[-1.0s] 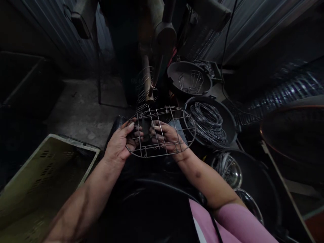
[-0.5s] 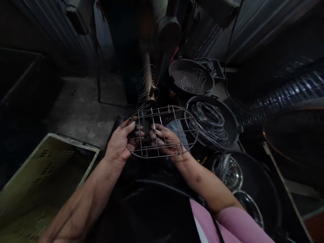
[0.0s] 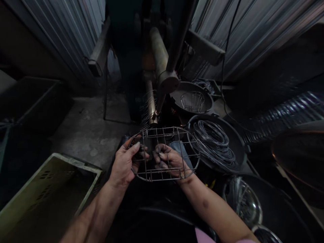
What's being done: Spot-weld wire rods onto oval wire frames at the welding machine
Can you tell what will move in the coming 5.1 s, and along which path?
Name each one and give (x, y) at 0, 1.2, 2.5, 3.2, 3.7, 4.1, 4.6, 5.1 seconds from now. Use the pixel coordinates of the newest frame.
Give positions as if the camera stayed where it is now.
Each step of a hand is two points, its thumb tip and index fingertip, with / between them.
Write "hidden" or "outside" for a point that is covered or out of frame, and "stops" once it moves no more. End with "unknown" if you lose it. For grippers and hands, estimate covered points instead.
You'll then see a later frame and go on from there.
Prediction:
wire grid jig: (163, 154) (162, 138) (154, 195) (157, 150) (165, 155) (167, 160) (166, 167) (158, 158)
oval wire frame with cross rods: (164, 154) (163, 138) (154, 195) (157, 150) (165, 155) (168, 160) (167, 167) (159, 158)
left hand: (141, 144)/(139, 137) (142, 129)/(140, 123) (167, 186)/(171, 183) (132, 132)/(132, 131) (137, 137)/(137, 137) (137, 143)/(137, 142) (141, 148)/(144, 145) (138, 138)/(139, 138)
right hand: (160, 155)/(159, 151) (160, 140)/(159, 136) (164, 161)/(162, 150) (189, 135)/(186, 134) (161, 145)/(157, 142) (160, 150)/(158, 145) (156, 157)/(155, 153) (189, 136)/(183, 138)

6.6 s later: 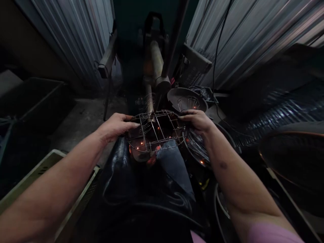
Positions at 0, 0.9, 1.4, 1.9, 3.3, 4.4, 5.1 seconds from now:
wire grid jig: (156, 131) (161, 129) (206, 145) (219, 160) (210, 151) stops
oval wire frame with cross rods: (156, 131) (154, 131) (154, 131) (154, 131) (157, 153) (162, 140) (161, 130)
left hand: (140, 127)/(140, 122) (135, 131)/(137, 120) (133, 119)/(136, 118) (135, 115)/(139, 116) (145, 136)/(147, 134) (145, 127)/(148, 127) (144, 117)/(146, 117)
right hand: (179, 118)/(180, 114) (173, 118)/(182, 114) (230, 136)/(241, 136) (230, 160)/(237, 167) unknown

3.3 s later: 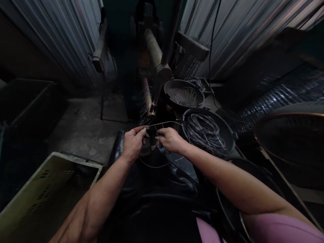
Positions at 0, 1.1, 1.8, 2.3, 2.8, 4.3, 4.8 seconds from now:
oval wire frame with cross rods: (161, 144) (164, 132) (163, 121) (163, 121) (162, 121) (161, 111) (159, 114)
left hand: (147, 128)/(149, 127) (147, 120)/(149, 120) (145, 110)/(146, 110) (145, 109)/(147, 109) (145, 109)/(147, 109) (155, 131)/(150, 118) (152, 132)/(141, 121)

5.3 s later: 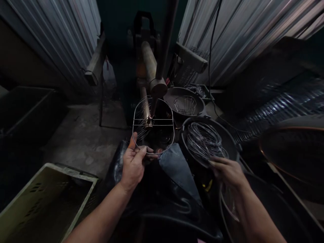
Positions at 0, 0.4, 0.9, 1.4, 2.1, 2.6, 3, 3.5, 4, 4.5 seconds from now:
short wire rod: (211, 161) (191, 151) (160, 136) (156, 131) (151, 128) (149, 124) (148, 121) (148, 120) (158, 124) (152, 121)
left hand: (147, 147)/(136, 133) (143, 148)/(133, 135) (146, 152)/(136, 138) (146, 154)/(137, 140) (146, 155)/(138, 141) (144, 149)/(136, 137) (144, 144)/(135, 133) (145, 145)/(135, 132) (149, 149)/(141, 136) (146, 146)/(136, 134)
right hand: (211, 160)/(209, 162) (191, 169)/(185, 168) (163, 139)/(157, 137) (157, 132)/(155, 129) (156, 132)/(150, 129) (153, 128)/(147, 125) (153, 125)/(147, 124) (151, 124)/(147, 124) (164, 130)/(157, 128) (163, 124)/(158, 124)

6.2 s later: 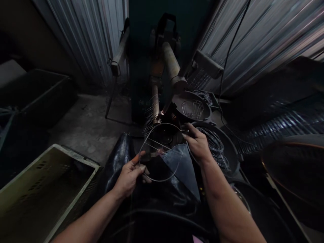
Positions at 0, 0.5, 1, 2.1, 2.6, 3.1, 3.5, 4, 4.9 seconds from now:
wire grid jig: (219, 159) (219, 159) (219, 159) (219, 159) (219, 159) (219, 159) (220, 157) (185, 170) (176, 171)
oval wire frame with cross rods: (161, 151) (155, 140) (151, 122) (158, 106) (158, 106) (158, 106) (158, 106) (158, 106) hidden
left hand: (145, 167)/(143, 153) (138, 157)/(142, 152) (141, 151)/(140, 148) (155, 162)/(148, 153) (164, 173)/(154, 165) unknown
right hand: (182, 135)/(183, 125) (172, 124)/(172, 120) (161, 117)/(159, 117) (268, 205)/(284, 207) (261, 223)/(273, 223) (241, 178)/(239, 180) (242, 173)/(244, 176) (221, 193)/(212, 190) (254, 147)/(254, 142)

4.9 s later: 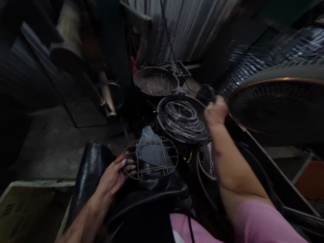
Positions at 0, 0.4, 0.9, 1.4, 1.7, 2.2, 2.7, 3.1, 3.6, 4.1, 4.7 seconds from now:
wire grid jig: (151, 158) (154, 155) (155, 155) (155, 154) (154, 153) (151, 153) (151, 155) (152, 153) (151, 153) (150, 153) (153, 150)
oval wire ring: (205, 98) (193, 139) (149, 163) (148, 162) (147, 162) (146, 161) (146, 160) (146, 159) (145, 161) (145, 159) (148, 157)
left hand: (127, 162)/(127, 153) (122, 162)/(127, 157) (118, 161)/(126, 157) (123, 165)/(124, 154) (124, 167)/(123, 152) (124, 167)/(123, 151) (124, 167)/(123, 151) (124, 166)/(127, 153) (123, 149)/(127, 149) (128, 145)/(130, 147) (131, 145)/(133, 149)
right hand: (211, 105)/(211, 100) (224, 155)/(227, 152) (174, 165)/(178, 161) (171, 166)/(178, 160) (170, 164)/(173, 157) (171, 162)/(170, 149) (168, 144)/(170, 149) (169, 144)/(170, 147) (167, 144)/(168, 148) (166, 141)/(168, 146) (153, 138)/(160, 143)

